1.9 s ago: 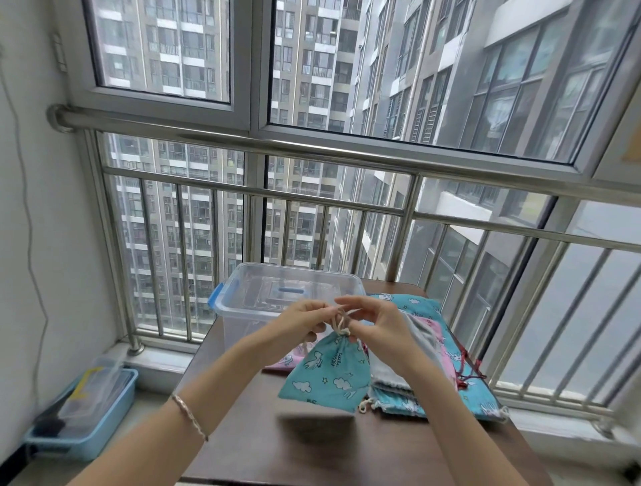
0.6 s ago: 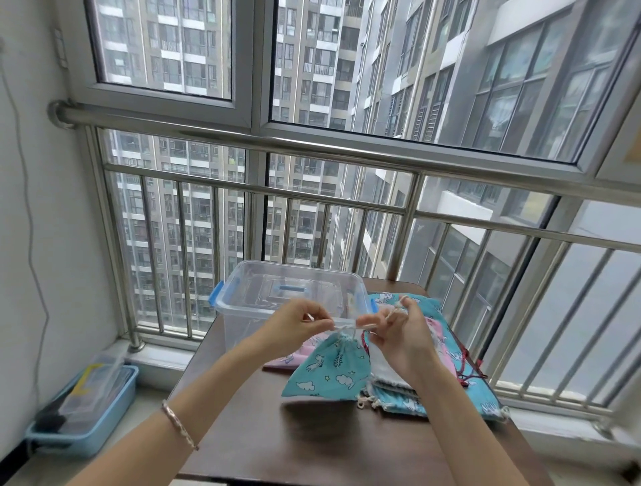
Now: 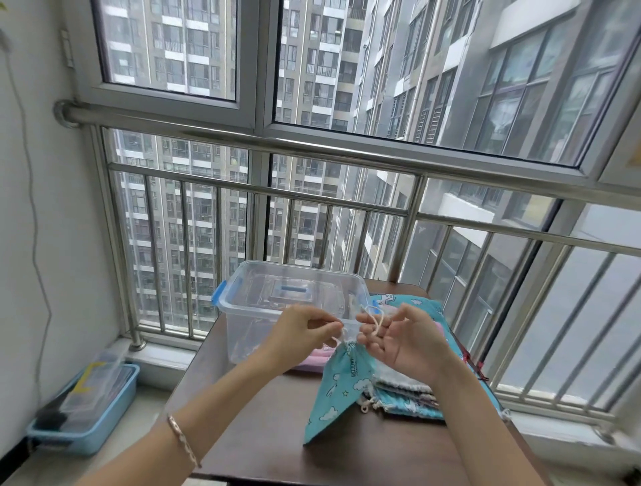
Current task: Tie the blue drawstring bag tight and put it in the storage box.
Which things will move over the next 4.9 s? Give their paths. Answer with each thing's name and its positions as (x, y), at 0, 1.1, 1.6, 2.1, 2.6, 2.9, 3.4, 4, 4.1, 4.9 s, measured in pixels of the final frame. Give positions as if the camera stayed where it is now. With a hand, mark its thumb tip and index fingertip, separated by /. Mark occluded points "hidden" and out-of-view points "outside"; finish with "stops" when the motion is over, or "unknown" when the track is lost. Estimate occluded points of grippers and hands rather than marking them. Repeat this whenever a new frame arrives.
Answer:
small blue patterned drawstring bag: (338, 386) (328, 388) (335, 394) (320, 387) (324, 391) (326, 387) (325, 386) (331, 391) (332, 388) (340, 396)
left hand: (339, 327)/(340, 326) (357, 318)/(359, 305) (342, 341)/(352, 334) (348, 331)/(345, 344) (344, 335)/(334, 346) (346, 332)/(344, 333) (345, 328)/(340, 341) (346, 338)/(342, 347) (333, 336)/(331, 343) (346, 342)/(345, 347)
right hand: (381, 323)/(356, 322) (342, 328)/(340, 336) (350, 329)/(349, 339) (346, 349)/(354, 334) (342, 335)/(337, 336) (346, 346)/(349, 348) (343, 336)/(355, 324) (351, 339)/(353, 340) (359, 342)/(361, 344) (344, 347)/(364, 365)

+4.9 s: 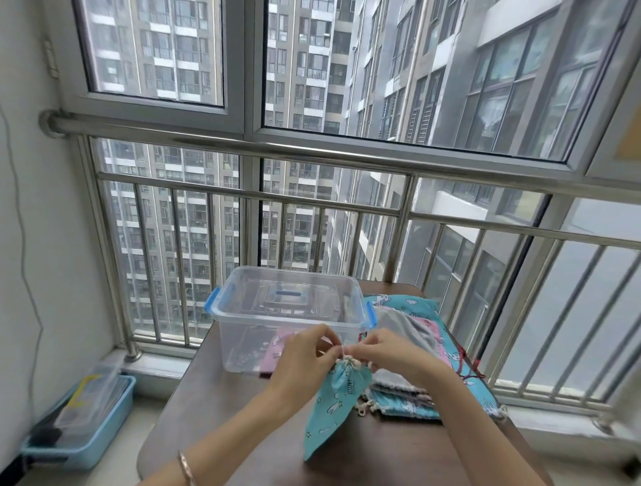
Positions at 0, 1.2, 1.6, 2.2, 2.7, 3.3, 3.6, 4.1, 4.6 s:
small blue patterned drawstring bag: (335, 401) (328, 402) (320, 403) (318, 406) (321, 401) (316, 388) (319, 394) (330, 397) (325, 256)
left hand: (339, 346)/(339, 351) (340, 355)/(333, 329) (340, 353)/(339, 323) (342, 351)/(343, 320) (349, 340)/(350, 320) (345, 331)/(339, 341) (348, 331)/(344, 346) (337, 326)/(340, 343) (314, 259)/(319, 250)
right hand: (338, 350)/(359, 368) (342, 352)/(333, 346) (340, 348)/(335, 338) (341, 348)/(338, 351) (343, 345)/(342, 344) (341, 341)/(348, 339) (337, 337)/(342, 339) (346, 356)/(345, 343) (355, 234)/(355, 223)

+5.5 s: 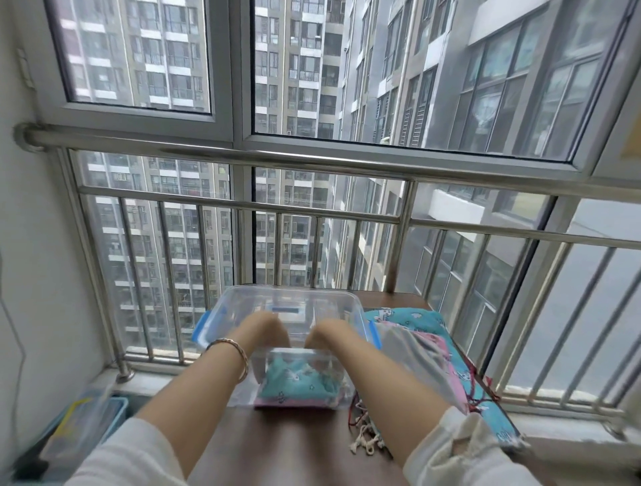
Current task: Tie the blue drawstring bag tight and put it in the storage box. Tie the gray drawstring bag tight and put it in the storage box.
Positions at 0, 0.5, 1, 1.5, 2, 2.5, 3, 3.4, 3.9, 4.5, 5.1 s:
small blue patterned drawstring bag: (297, 379) (288, 472) stops
gray drawstring bag: (416, 361) (416, 361) (429, 380) (475, 356) (509, 417) (370, 455) (361, 464) (344, 450) (338, 443) (342, 485) (349, 485)
left hand: (280, 359)/(275, 352) (346, 289)/(349, 293) (398, 407)/(401, 395) (423, 336)/(424, 335) (408, 298)/(411, 314) (305, 337)/(277, 357) (284, 311)/(297, 331) (292, 315)/(305, 298) (274, 312)/(281, 298) (357, 281)/(364, 271) (361, 285)/(356, 308)
right hand: (310, 345)/(321, 345) (359, 280)/(358, 288) (456, 428)/(445, 410) (481, 316)/(463, 309) (478, 279)/(463, 283) (388, 338)/(404, 356) (402, 315)/(404, 329) (409, 321)/(382, 311) (390, 322)/(380, 309) (324, 326)/(314, 335) (351, 299)/(346, 316)

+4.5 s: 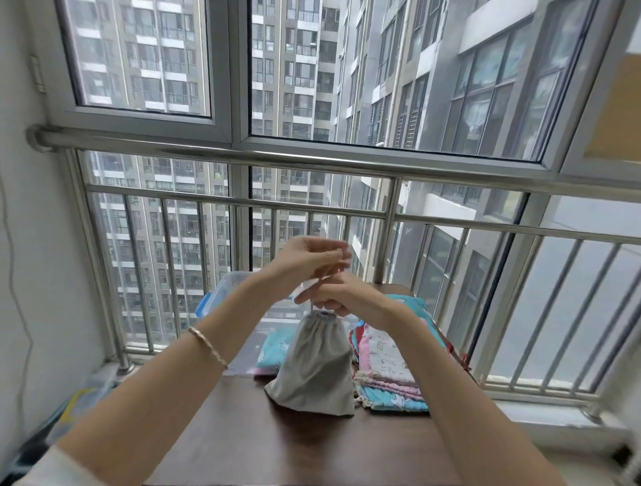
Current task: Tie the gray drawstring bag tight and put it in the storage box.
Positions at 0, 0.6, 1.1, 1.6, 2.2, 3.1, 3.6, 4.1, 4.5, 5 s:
left hand: (340, 256)/(346, 249) (342, 258)/(340, 281) (340, 287)/(338, 301) (324, 271)/(317, 291) (330, 276)/(321, 296) (287, 268)/(286, 284) (348, 261)/(339, 279) (344, 259)/(343, 303) (346, 279)/(352, 308) (310, 306)/(315, 320)
right hand: (312, 295)/(304, 303) (334, 271)/(330, 285) (345, 266)/(330, 276) (337, 299)/(341, 280) (323, 299)/(323, 286) (375, 274)/(386, 300) (335, 323)/(344, 321) (329, 282)/(331, 311) (334, 275)/(324, 301) (344, 285)/(339, 300)

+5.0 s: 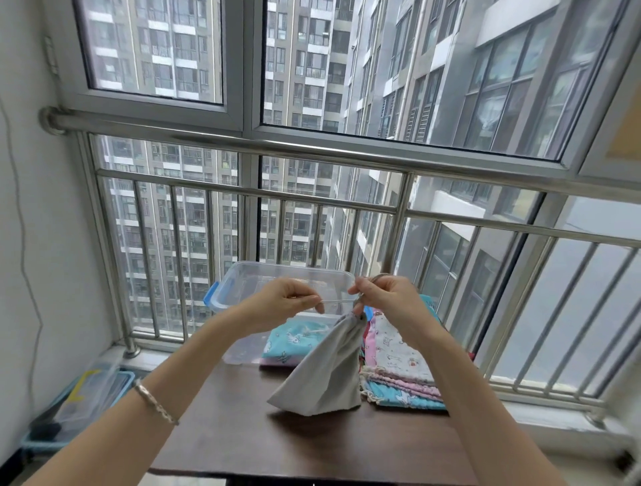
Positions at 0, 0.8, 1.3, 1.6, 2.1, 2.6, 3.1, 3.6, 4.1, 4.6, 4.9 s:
left hand: (319, 299)/(324, 314) (350, 302)/(347, 314) (348, 301)/(338, 313) (351, 301)/(342, 317) (352, 294)/(339, 308) (345, 287)/(342, 293) (348, 293)/(349, 306) (323, 291)/(321, 303) (334, 302)/(333, 311) stops
right hand: (355, 279)/(349, 294) (343, 308)/(350, 294) (343, 304)/(336, 303) (347, 304)/(341, 306) (349, 304)/(341, 312) (348, 301)/(352, 280) (347, 290)/(343, 299) (366, 319)/(366, 322) (329, 296)/(327, 317) (338, 293)/(335, 328) (341, 300)/(330, 325)

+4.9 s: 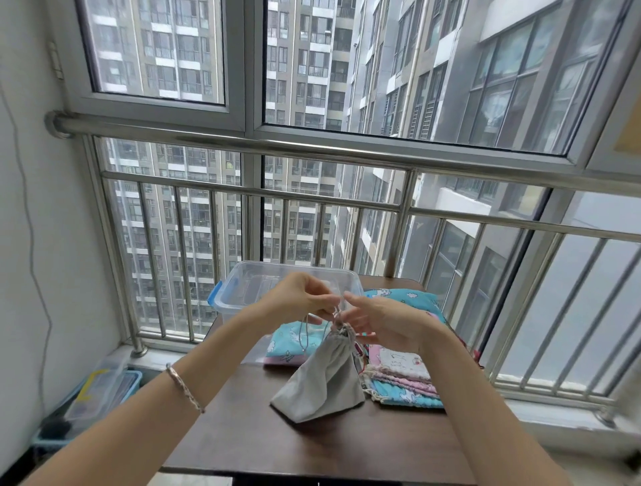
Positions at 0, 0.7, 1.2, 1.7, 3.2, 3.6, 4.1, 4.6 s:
left hand: (339, 300)/(338, 307) (337, 315)/(336, 313) (335, 320)/(339, 316) (317, 314)/(328, 311) (326, 326)/(318, 307) (328, 327)/(318, 321) (327, 320)/(325, 322) (335, 315)/(336, 326)
right hand: (343, 299)/(333, 324) (319, 301)/(323, 339) (327, 313)/(315, 320) (328, 311)/(312, 309) (325, 331)/(320, 311) (330, 324)/(315, 315) (331, 327)/(342, 313) (336, 308)/(337, 321)

